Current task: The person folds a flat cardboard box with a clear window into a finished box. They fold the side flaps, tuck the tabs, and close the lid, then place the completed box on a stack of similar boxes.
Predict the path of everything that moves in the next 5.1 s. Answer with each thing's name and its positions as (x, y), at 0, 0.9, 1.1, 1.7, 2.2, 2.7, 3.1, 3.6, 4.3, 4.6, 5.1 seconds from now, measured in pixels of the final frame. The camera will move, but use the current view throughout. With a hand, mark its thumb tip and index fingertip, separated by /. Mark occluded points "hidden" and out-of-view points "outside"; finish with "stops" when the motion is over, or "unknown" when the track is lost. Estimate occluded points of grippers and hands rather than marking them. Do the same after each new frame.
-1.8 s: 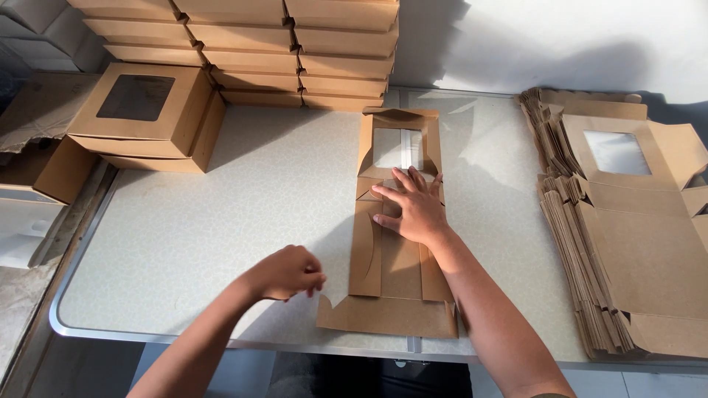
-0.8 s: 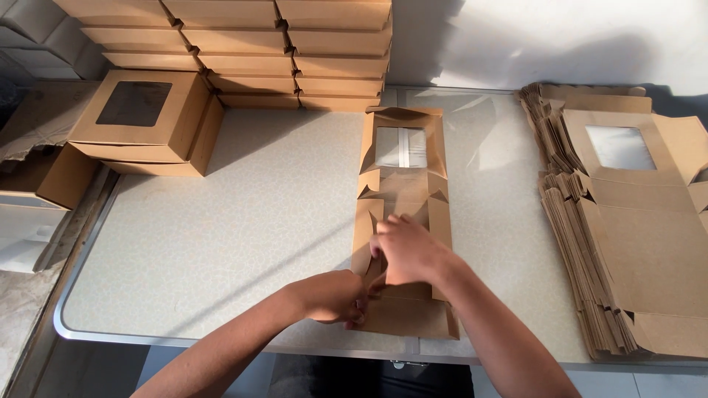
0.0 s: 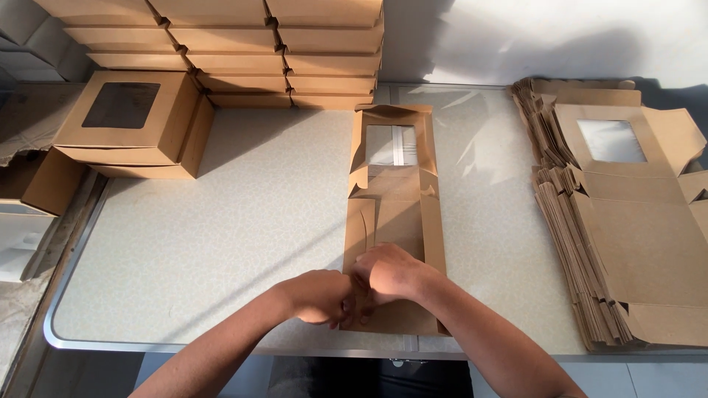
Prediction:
brown cardboard box with clear window: (393, 216) (395, 219) (395, 219) (395, 216) (395, 209) (394, 205) (388, 205) (391, 203) (389, 203) stops
left hand: (342, 320)/(344, 324) (382, 252)/(375, 260) (431, 255)/(400, 254) (443, 260)/(423, 262) (452, 257)/(444, 263) (366, 219)/(378, 215) (373, 234)/(370, 236) (367, 230)/(365, 229) (352, 238)/(355, 235) (349, 242)/(355, 235) (363, 258)/(355, 246)
right hand: (364, 308)/(372, 293) (411, 258)/(432, 278) (446, 328)/(470, 325) (444, 305)/(467, 319) (443, 278)/(452, 248) (439, 272)/(442, 255) (424, 274)/(432, 249) (356, 288)/(367, 301) (359, 291)/(367, 298) (359, 287)/(369, 293) (340, 307)/(364, 286)

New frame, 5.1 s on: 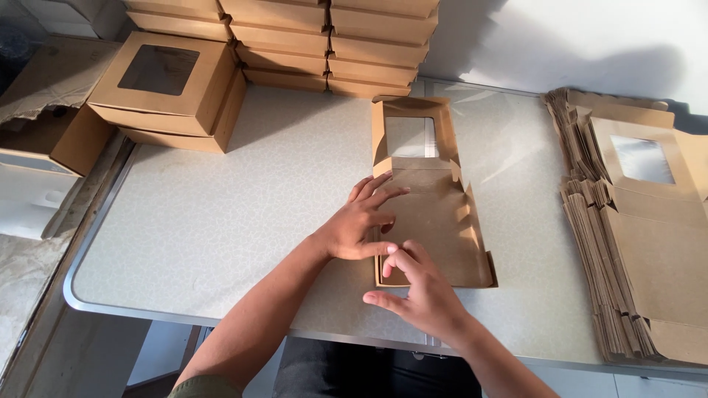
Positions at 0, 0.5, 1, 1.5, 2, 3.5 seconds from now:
brown cardboard box with clear window: (425, 192) (427, 194) (414, 198) (393, 202) (396, 197) (377, 217)
left hand: (398, 248)/(385, 236) (415, 292)/(404, 275) (385, 271)/(367, 268) (394, 275)/(426, 259) (394, 273)/(424, 253) (333, 170)/(336, 179)
right hand: (369, 294)/(393, 276) (478, 184)/(478, 178) (469, 193)/(456, 165) (443, 193)/(430, 185) (433, 204)/(426, 208) (418, 233)/(416, 238)

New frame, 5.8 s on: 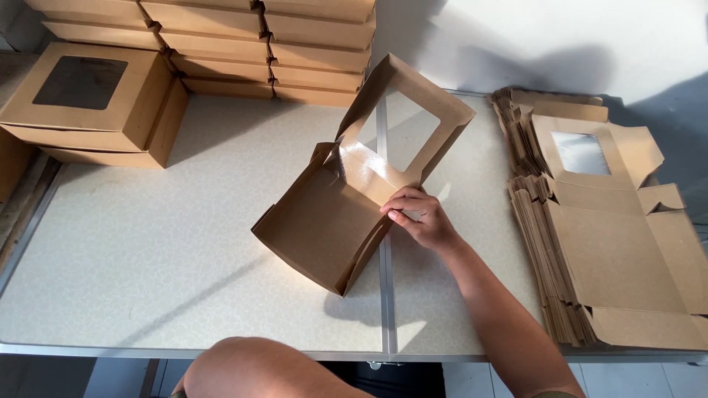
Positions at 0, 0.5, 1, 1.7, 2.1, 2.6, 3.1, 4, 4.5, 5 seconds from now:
brown cardboard box with clear window: (356, 186) (356, 184) (359, 186) (358, 184) (351, 182) (353, 181) (345, 177) (342, 166) (358, 173) (364, 163)
right hand: (388, 211)/(382, 213) (387, 213)/(382, 215) (389, 214)/(383, 217) (391, 211)/(383, 215) (393, 211)/(381, 215) (392, 210)/(391, 220) (391, 213)/(381, 214) (369, 243)/(368, 212) (389, 229)/(365, 211) (371, 230)/(356, 211)

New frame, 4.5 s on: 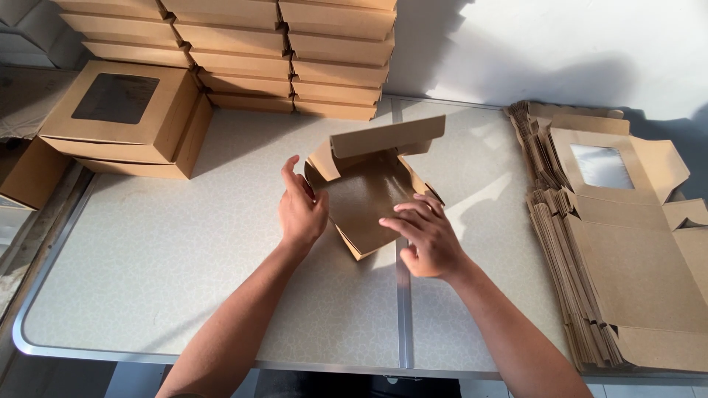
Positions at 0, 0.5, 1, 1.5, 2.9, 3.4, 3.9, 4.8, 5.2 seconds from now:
brown cardboard box with clear window: (374, 186) (381, 176) (396, 168) (397, 169) (402, 179) (395, 183) (390, 193) (383, 211) (392, 207)
left hand: (318, 198)/(298, 160) (329, 201)/(318, 175) (335, 193)/(339, 179) (337, 185)/(340, 177) (368, 221)/(352, 188) (355, 206)/(334, 186) (329, 184)/(320, 185) (352, 200)/(317, 194) (345, 193)/(321, 191)
right hand: (405, 242)/(381, 223) (386, 242)/(372, 223) (420, 228)/(400, 214) (421, 229)/(401, 215) (406, 229)/(393, 213) (429, 221)/(432, 198) (461, 182)/(459, 172) (428, 192)/(439, 174) (441, 187)/(448, 166)

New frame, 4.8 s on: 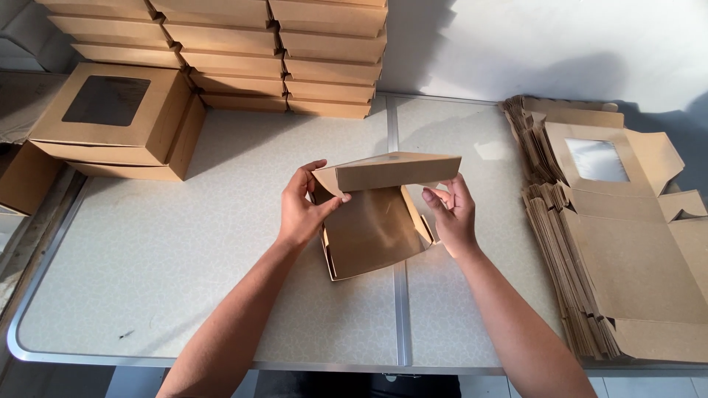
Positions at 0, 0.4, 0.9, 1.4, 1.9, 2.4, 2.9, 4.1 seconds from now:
brown cardboard box with clear window: (379, 210) (388, 206) (390, 207) (393, 201) (393, 203) (405, 216) (399, 219) (399, 218)
left hand: (348, 201)/(313, 194) (341, 193)/(316, 192) (331, 197)/(332, 158) (331, 194)/(343, 166) (333, 194)/(343, 169) (348, 202)/(347, 163) (339, 198)/(341, 161) (351, 223)/(347, 178)
right hand: (424, 191)/(434, 172) (437, 185)/(443, 164) (441, 185)/(452, 158) (432, 181)/(438, 178) (425, 192)/(428, 182) (447, 188)/(447, 165) (434, 199)/(445, 164) (433, 211)/(437, 174)

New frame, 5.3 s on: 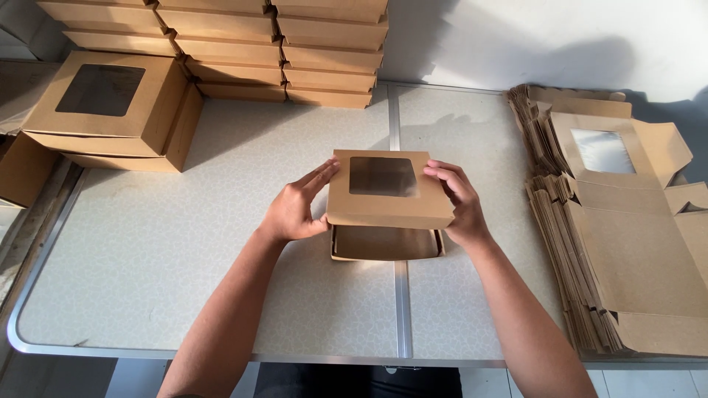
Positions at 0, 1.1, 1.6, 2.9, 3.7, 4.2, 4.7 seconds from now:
brown cardboard box with clear window: (387, 203) (352, 184) (351, 176) (356, 176) (356, 175) (359, 178) (359, 181)
left hand: (338, 216)/(338, 166) (298, 165)/(313, 164) (300, 164)/(305, 142) (306, 171)/(308, 145) (304, 170)/(309, 144) (308, 174)/(315, 147) (302, 181)/(314, 151)
right hand: (417, 206)/(426, 173) (386, 257)/(397, 177) (390, 238)/(414, 205) (394, 233)/(399, 200) (413, 206)/(419, 173) (411, 203)/(416, 183) (392, 244)/(409, 193)

